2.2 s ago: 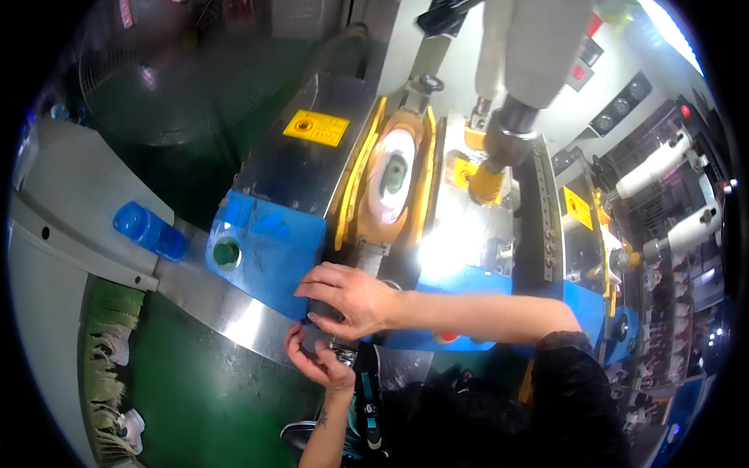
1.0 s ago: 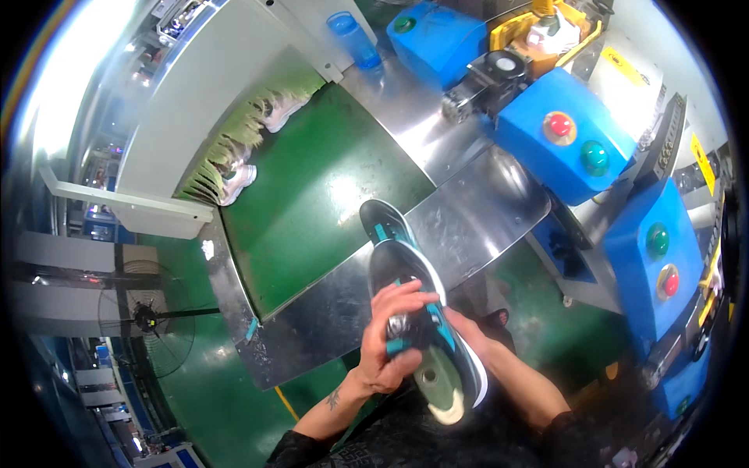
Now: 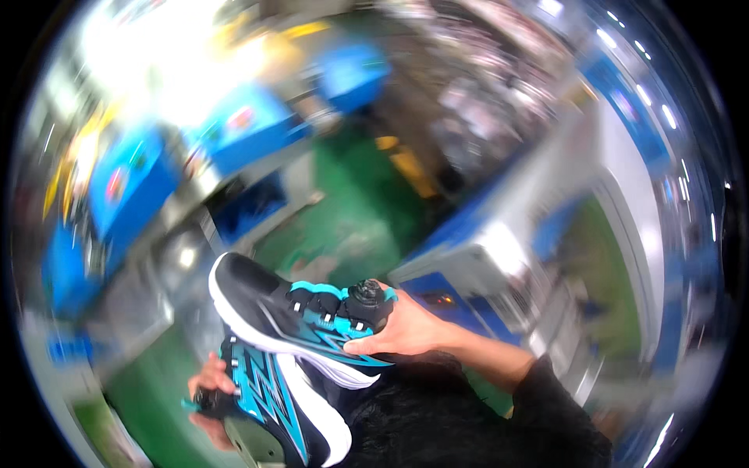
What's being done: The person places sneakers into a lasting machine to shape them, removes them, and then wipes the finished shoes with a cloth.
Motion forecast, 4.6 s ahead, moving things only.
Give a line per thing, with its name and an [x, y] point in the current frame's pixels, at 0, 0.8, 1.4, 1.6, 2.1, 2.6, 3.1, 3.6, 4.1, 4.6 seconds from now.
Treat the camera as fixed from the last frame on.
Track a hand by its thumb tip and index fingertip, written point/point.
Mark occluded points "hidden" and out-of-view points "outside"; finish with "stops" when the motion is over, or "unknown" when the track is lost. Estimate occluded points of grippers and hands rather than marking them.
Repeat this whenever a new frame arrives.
black and teal sneaker: [281, 404] [548, 296] hidden hidden hidden hidden hidden hidden hidden hidden
black and teal sneaker: [302, 318] [574, 361] hidden hidden hidden hidden hidden hidden hidden hidden
pale pink sneaker: hidden hidden hidden hidden hidden hidden [267, 43] [265, 68] [291, 44] [262, 273]
pale pink sneaker: outside outside outside outside outside [202, 398] [248, 250] [385, 92] [366, 83] [267, 70]
left hand: [193, 423]/[214, 386] [546, 321]/[553, 316] [205, 440]/[197, 436] outside outside [228, 462]/[215, 464] [267, 282]/[231, 278] [270, 81]/[244, 80] [278, 73]/[258, 79] [290, 318]/[281, 328]
right hand: [352, 353]/[352, 306] [579, 375]/[593, 371] [245, 378]/[244, 370] [187, 435]/[179, 423] outside [227, 386]/[225, 373] [298, 258]/[264, 244] [411, 121]/[399, 115] [389, 99]/[379, 93] [267, 76]/[271, 64]

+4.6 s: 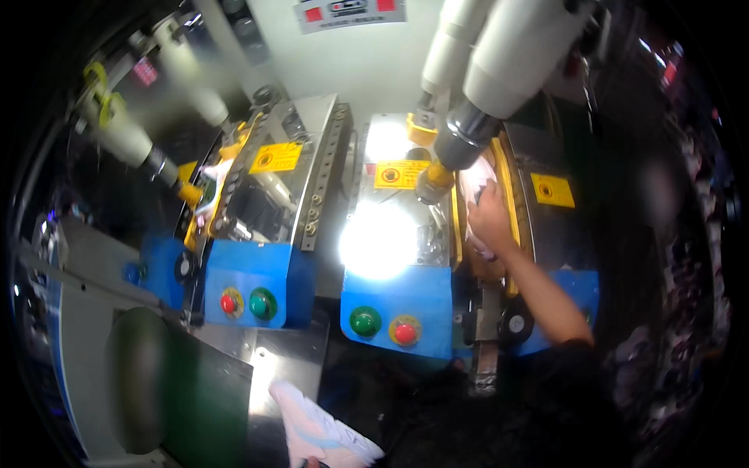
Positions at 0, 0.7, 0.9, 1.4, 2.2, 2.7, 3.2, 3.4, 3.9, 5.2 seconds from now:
pale pink sneaker: [318, 433] [334, 408] [332, 418] outside outside [249, 462] [265, 413] stops
pale pink sneaker: [147, 361] [147, 361] [147, 361] [147, 361] [147, 361] [147, 361] [147, 361] [147, 361] [153, 357] [270, 365]
left hand: [315, 459]/[309, 449] [318, 422]/[321, 416] [315, 429]/[318, 422] outside/[261, 466] [185, 462]/outside [214, 463]/[235, 466] [278, 414]/[277, 410] [238, 423]/[225, 419] [214, 450]/[207, 447] [212, 311]/[202, 299]
right hand: [475, 203]/[487, 187] [389, 282]/[392, 250] [321, 311]/[320, 282] [316, 455]/[309, 459] [263, 450]/[258, 458] [275, 445]/[272, 450] [287, 401]/[292, 390] [217, 405]/[212, 390] [148, 346]/[136, 340] [303, 405]/[316, 374]

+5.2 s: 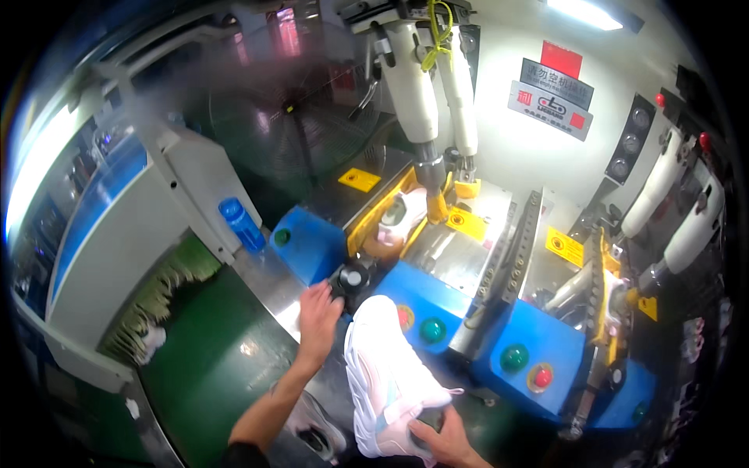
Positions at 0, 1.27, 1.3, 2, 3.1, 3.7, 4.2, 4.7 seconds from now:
pale pink sneaker: [401, 218] [240, 346] [244, 348] [332, 376] [329, 372] [368, 431] outside outside
pale pink sneaker: [392, 380] [395, 223] [396, 222] [383, 205] [383, 205] [383, 205] [383, 205] hidden
left hand: [336, 303]/[324, 286] [225, 374]/[227, 373] [226, 374]/[228, 374] [337, 412]/[316, 403] [345, 401]/[309, 375] [368, 465]/[340, 434] outside [160, 463]/[182, 465]
right hand: [407, 426]/[421, 402] [400, 208]/[418, 202] [397, 208]/[419, 200] [363, 227]/[377, 201] [409, 355]/[418, 313] [385, 431]/[364, 439] [303, 467]/outside [210, 459]/[214, 467]

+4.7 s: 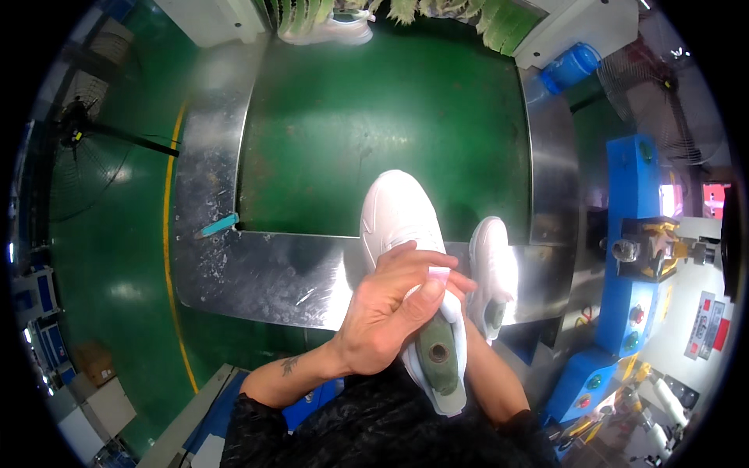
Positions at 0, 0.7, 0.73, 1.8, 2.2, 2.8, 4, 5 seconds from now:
pale pink sneaker: [412, 281] [481, 294] [479, 296] [501, 328] [502, 324] [503, 318] [317, 272] [317, 272]
pale pink sneaker: [328, 29] [328, 29] [328, 29] [328, 29] [328, 29] [328, 29] [326, 42] [572, 343]
left hand: [435, 282]/[458, 298] [552, 341]/[554, 336] [556, 350]/[557, 345] [572, 416]/[561, 404] [580, 414]/[561, 398] [572, 402]/[555, 391] [311, 150]/[300, 136] [546, 361]/[558, 313]
right hand: [456, 283]/[394, 268] [490, 296]/[443, 278] [493, 301]/[447, 282] [529, 346]/[483, 316] [528, 340]/[489, 313] [534, 349]/[483, 305] [333, 47]/[345, 27] [545, 399]/[575, 366]

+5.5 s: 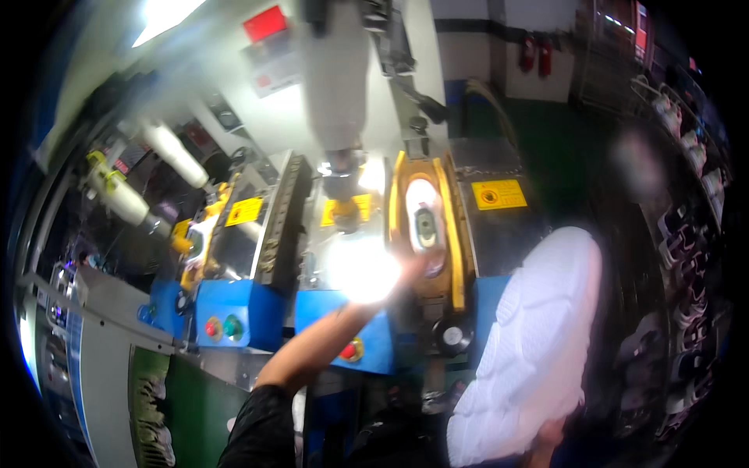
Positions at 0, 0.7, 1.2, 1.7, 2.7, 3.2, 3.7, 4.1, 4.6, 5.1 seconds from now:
pale pink sneaker: [425, 225] [345, 326] [312, 386] [294, 417] outside outside outside hidden hidden hidden
pale pink sneaker: [527, 351] [460, 296] [423, 225] [386, 246] hidden hidden hidden hidden hidden hidden
left hand: [431, 256]/[402, 235] [326, 388]/[334, 344] [303, 435]/[287, 420] [292, 447]/[281, 433] outside outside outside unknown
right hand: [502, 397]/[511, 370] [494, 298]/[486, 287] [428, 229]/[442, 209] [339, 301]/[343, 263] outside outside outside unknown

